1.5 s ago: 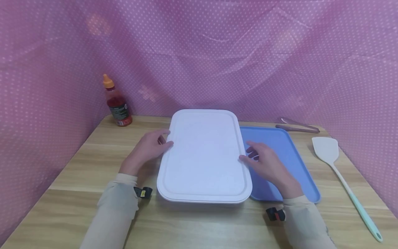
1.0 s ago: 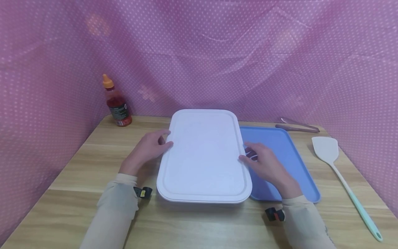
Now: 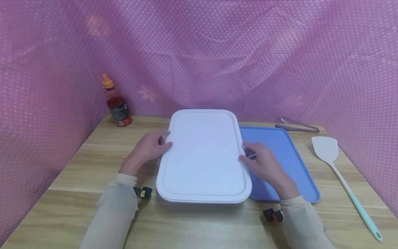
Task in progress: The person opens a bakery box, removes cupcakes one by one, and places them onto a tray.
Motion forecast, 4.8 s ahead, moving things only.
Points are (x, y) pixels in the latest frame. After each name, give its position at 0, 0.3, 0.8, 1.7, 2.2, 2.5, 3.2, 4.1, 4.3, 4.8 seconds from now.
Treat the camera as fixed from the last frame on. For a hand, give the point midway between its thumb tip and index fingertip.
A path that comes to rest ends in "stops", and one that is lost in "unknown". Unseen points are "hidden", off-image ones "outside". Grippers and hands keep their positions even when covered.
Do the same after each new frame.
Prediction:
white rectangular box lid: (204, 152) (204, 152) (203, 151) (201, 148) (196, 148) (189, 150) (164, 151) (136, 157) (132, 159) (118, 162)
left hand: (168, 137) (168, 137) (168, 136) (163, 132) (157, 129) (151, 132) (123, 134) (92, 146) (88, 148) (73, 151)
right hand: (239, 150) (238, 150) (240, 149) (237, 149) (232, 150) (226, 151) (202, 152) (176, 152) (172, 152) (160, 155)

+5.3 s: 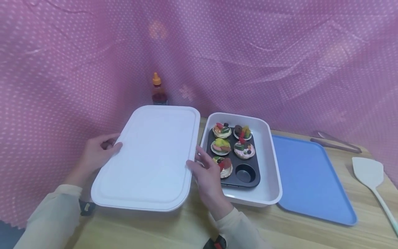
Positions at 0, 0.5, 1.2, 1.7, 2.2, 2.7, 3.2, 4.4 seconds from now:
white rectangular box lid: (154, 154) (148, 153) (148, 159) (151, 162) (155, 162) (155, 161) stops
left hand: (118, 139) (112, 142) (116, 149) (120, 152) (123, 152) (124, 151) (126, 151) (126, 146)
right hand: (190, 152) (182, 153) (181, 159) (182, 164) (183, 166) (182, 166) (183, 168) (176, 169)

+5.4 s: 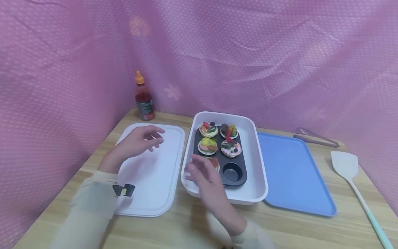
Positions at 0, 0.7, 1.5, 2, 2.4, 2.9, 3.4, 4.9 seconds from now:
left hand: (161, 137) (185, 127) (193, 129) (196, 134) (193, 135) stops
right hand: (187, 160) (213, 150) (222, 146) (221, 147) (224, 145) (229, 142) (231, 141) (217, 115)

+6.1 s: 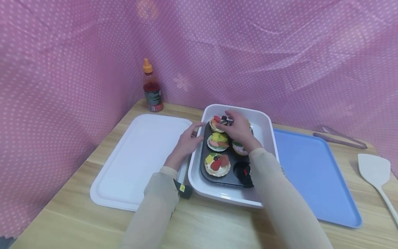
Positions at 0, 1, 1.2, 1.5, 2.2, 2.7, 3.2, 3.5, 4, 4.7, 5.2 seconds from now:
cream cupcake with red fruit and green striped topping: (219, 124) (219, 124) (219, 124) (219, 124) (220, 123) (220, 122) (221, 121) (229, 114) (245, 115) (257, 121) (281, 120)
right hand: (219, 118) (218, 121) (218, 121) (218, 121) (219, 121) (219, 119) (220, 117) (230, 108) (247, 108) (260, 113) (285, 114)

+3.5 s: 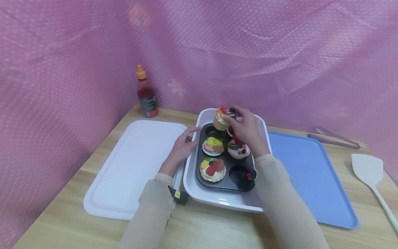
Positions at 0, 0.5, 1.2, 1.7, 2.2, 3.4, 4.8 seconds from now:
cream cupcake with red fruit and green striped topping: (223, 118) (239, 120) (251, 125) (275, 124) (289, 124) (284, 136) (283, 139)
right hand: (224, 112) (241, 113) (254, 117) (279, 118) (293, 119) (286, 131) (285, 135)

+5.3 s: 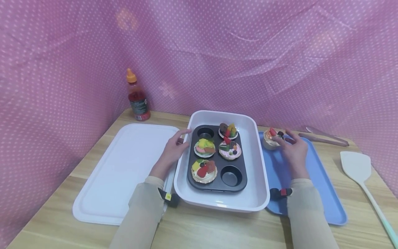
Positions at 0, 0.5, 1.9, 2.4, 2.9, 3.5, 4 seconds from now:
right hand: (278, 132) (290, 120) (233, 112) (227, 118) (225, 121) (227, 126) (226, 128)

